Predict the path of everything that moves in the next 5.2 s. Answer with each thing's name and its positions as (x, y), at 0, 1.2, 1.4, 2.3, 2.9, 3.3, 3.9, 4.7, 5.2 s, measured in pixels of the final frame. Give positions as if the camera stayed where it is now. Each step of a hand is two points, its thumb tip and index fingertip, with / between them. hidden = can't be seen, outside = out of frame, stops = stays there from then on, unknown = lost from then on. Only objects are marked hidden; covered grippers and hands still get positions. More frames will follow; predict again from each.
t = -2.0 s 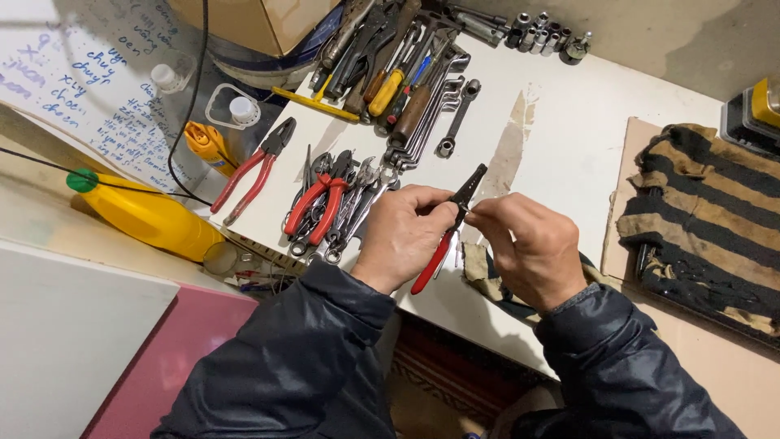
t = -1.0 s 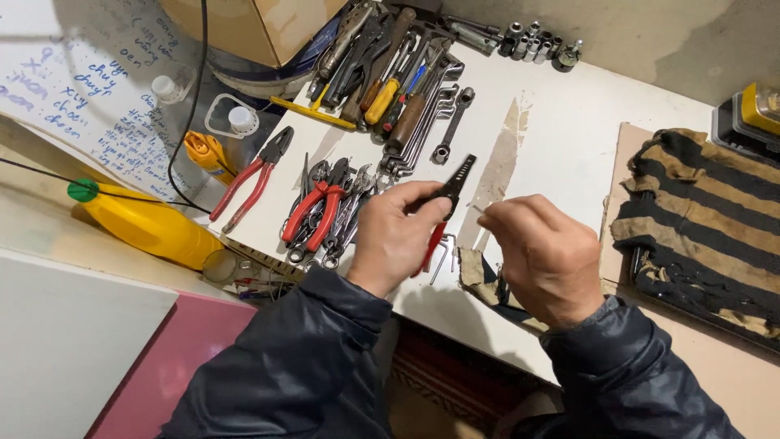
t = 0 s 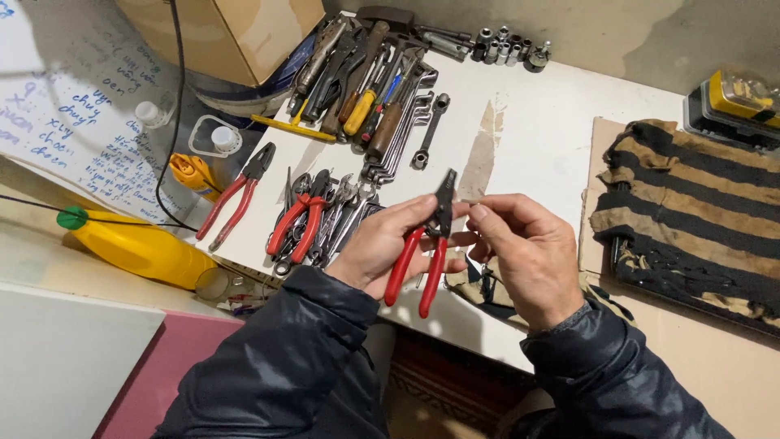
red-handled wire stripper: (434, 237) (446, 235) (452, 228) (456, 229) (455, 238) (450, 233) (452, 234) (402, 214) (412, 222)
small silver hex key: (472, 204) (462, 217) (468, 218) (476, 216) (471, 214) (468, 213) (471, 216) (457, 243) (462, 229)
left hand: (442, 198)/(469, 197) (455, 229)/(473, 220) (458, 225)/(473, 204) (460, 221)/(472, 193) (454, 213)/(474, 215) (450, 207)/(465, 209) (458, 214)/(465, 211) (385, 182)/(408, 188) (400, 191)/(421, 199)
right hand: (469, 206)/(463, 202) (471, 221)/(464, 220) (469, 221)/(464, 226) (485, 222)/(478, 227) (498, 207)/(476, 216) (467, 224)/(464, 225) (469, 228)/(471, 229) (462, 223)/(460, 224) (466, 221)/(462, 221)

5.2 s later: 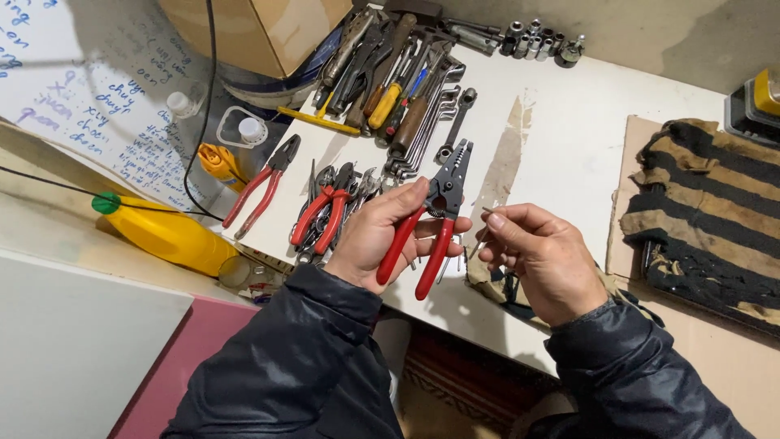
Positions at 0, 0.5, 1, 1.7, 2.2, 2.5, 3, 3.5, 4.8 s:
red-handled wire stripper: (435, 215) (460, 224) (464, 222) (470, 224) (468, 227) (468, 226) (470, 226) (462, 218) (371, 190)
small silver hex key: (485, 224) (486, 223) (484, 237) (492, 230) (488, 214) (490, 215) (489, 213) (482, 208) (426, 251)
left hand: (424, 183)/(445, 193) (458, 201)/(474, 201) (469, 211)/(472, 195) (473, 210)/(477, 195) (470, 210)/(475, 198) (471, 210)/(476, 198) (472, 207)/(475, 195) (470, 206)/(470, 192) (358, 164)/(372, 164)
right hand: (490, 217)/(485, 216) (490, 216)/(485, 217) (488, 215)/(485, 219) (496, 215)/(491, 223) (492, 223)/(490, 226) (490, 222)/(487, 222) (489, 224)/(487, 224) (497, 208)/(484, 213) (416, 253)/(437, 237)

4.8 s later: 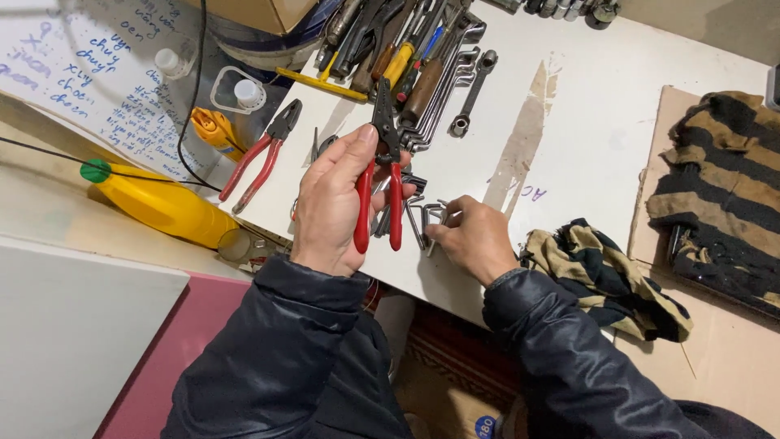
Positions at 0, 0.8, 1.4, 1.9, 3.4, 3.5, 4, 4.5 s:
red-handled wire stripper: (383, 163) (387, 167) (393, 172) (400, 175) (408, 172) (409, 171) (409, 174) (418, 172)
black and tan striped rag: (602, 280) (602, 280) (602, 280) (602, 280) (602, 280) (602, 280) (602, 280) (546, 269)
left hand: (369, 133)/(385, 134) (377, 137)/(391, 137) (384, 142)/(397, 146) (391, 146)/(405, 148) (392, 142)/(409, 147) (393, 142)/(410, 147) (392, 144)/(411, 148) (405, 145)/(425, 137)
right hand: (427, 232)/(449, 214) (424, 234)/(447, 204) (440, 231)/(431, 220) (435, 232)/(434, 233) (465, 207)/(459, 207) (459, 200)/(454, 196) (429, 220)/(416, 229) (525, 293)/(527, 240)

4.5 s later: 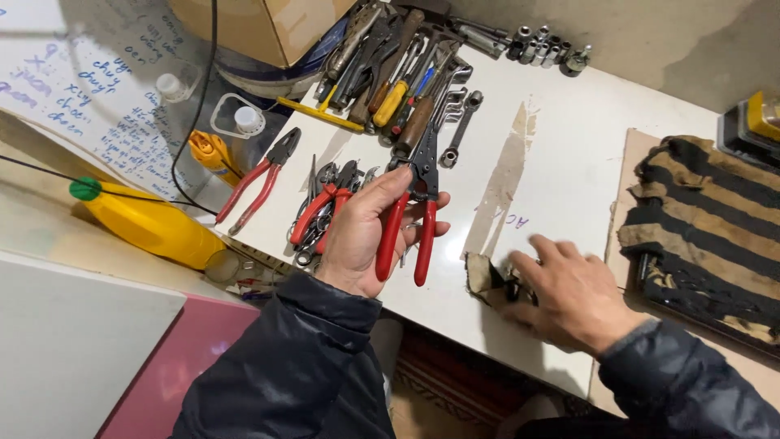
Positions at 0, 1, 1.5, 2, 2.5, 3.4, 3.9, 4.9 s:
red-handled wire stripper: (417, 199) (560, 291) (570, 284) (569, 239) (560, 255) (571, 264) (560, 259) (572, 256)
black and tan striped rag: (536, 287) (619, 253) (658, 282) (692, 268) (738, 300) (725, 289) (731, 298) (682, 291)
left hand: (406, 174)/(423, 167) (574, 234)/(579, 254) (587, 278)/(590, 279) (592, 273)/(573, 254) (574, 274)/(573, 261) (591, 291)/(581, 278) (588, 286)/(576, 271) (585, 285)/(582, 273)
right hand: (511, 314)/(513, 263) (602, 216)/(597, 207) (603, 223)/(602, 215) (695, 197)/(689, 171) (596, 214)/(594, 219) (615, 199)/(611, 235) (590, 221)/(600, 217) (620, 202)/(618, 225)

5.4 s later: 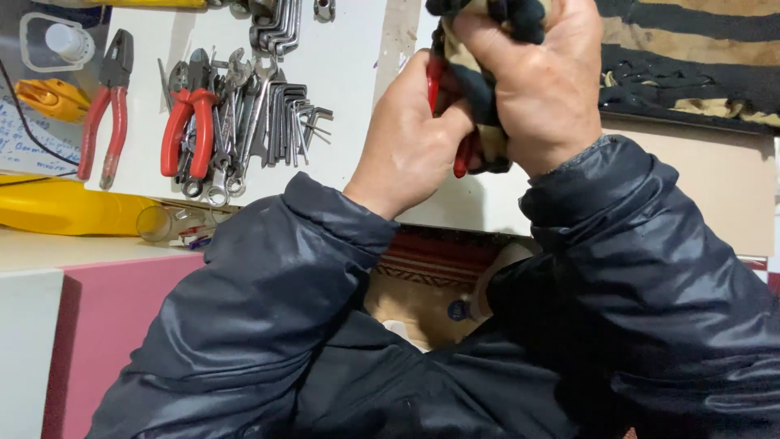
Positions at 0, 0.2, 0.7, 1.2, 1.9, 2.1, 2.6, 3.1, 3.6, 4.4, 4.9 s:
red-handled wire stripper: (446, 85) (456, 80) (455, 86) (443, 90) (449, 81) (453, 81) (452, 79) (454, 78) (470, 93) (463, 126) (457, 75)
black and tan striped rag: (480, 59) (498, 58) (488, 62) (473, 58) (485, 69) (495, 69) (492, 70) (499, 68) (518, 64) (489, 20) outside
left hand: (474, 101)/(465, 88) (490, 105)/(474, 99) (482, 115)/(473, 102) (465, 105)/(463, 93) (474, 107)/(464, 97) (479, 107)/(464, 102) (477, 105)/(458, 99) (490, 114)/(466, 103) (486, 100)/(497, 114) (433, 33)/(481, 111) (413, 26)/(486, 112)
right hand: (452, 13)/(476, 18) outside outside (451, 9)/(483, 11) (480, 24)/(521, 15) (488, 5)/(518, 23) outside/(498, 17) (488, 11)/(526, 26) outside/(483, 10) outside outside/(474, 0)

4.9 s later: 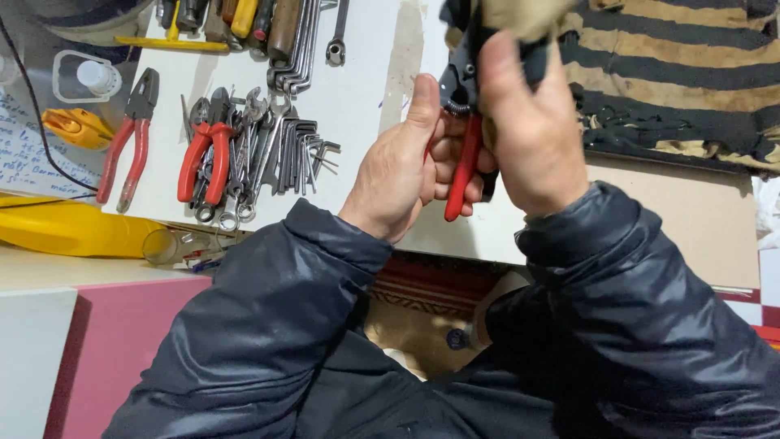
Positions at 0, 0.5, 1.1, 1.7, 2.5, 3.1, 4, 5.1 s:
red-handled wire stripper: (459, 119) (456, 130) (466, 147) (460, 167) (459, 157) (457, 156) (183, 171) (107, 192)
black and tan striped rag: (518, 37) (468, 65) (494, 74) (479, 84) (475, 73) (487, 97) (493, 149) (475, 156)
left hand: (422, 79)/(485, 151) (421, 79)/(475, 145) (477, 125)/(496, 169) (483, 156)/(486, 193) (481, 152)/(480, 170) (477, 155)/(484, 180) (110, 154)/(250, 194) (43, 186)/(181, 200)
right hand: (487, 45)/(473, 58) (475, 42)/(473, 31) (486, 58)/(490, 39) (461, 91)/(462, 72) (466, 80)/(465, 68) (474, 75)/(479, 65) (462, 131)/(478, 121) (462, 170)/(477, 157)

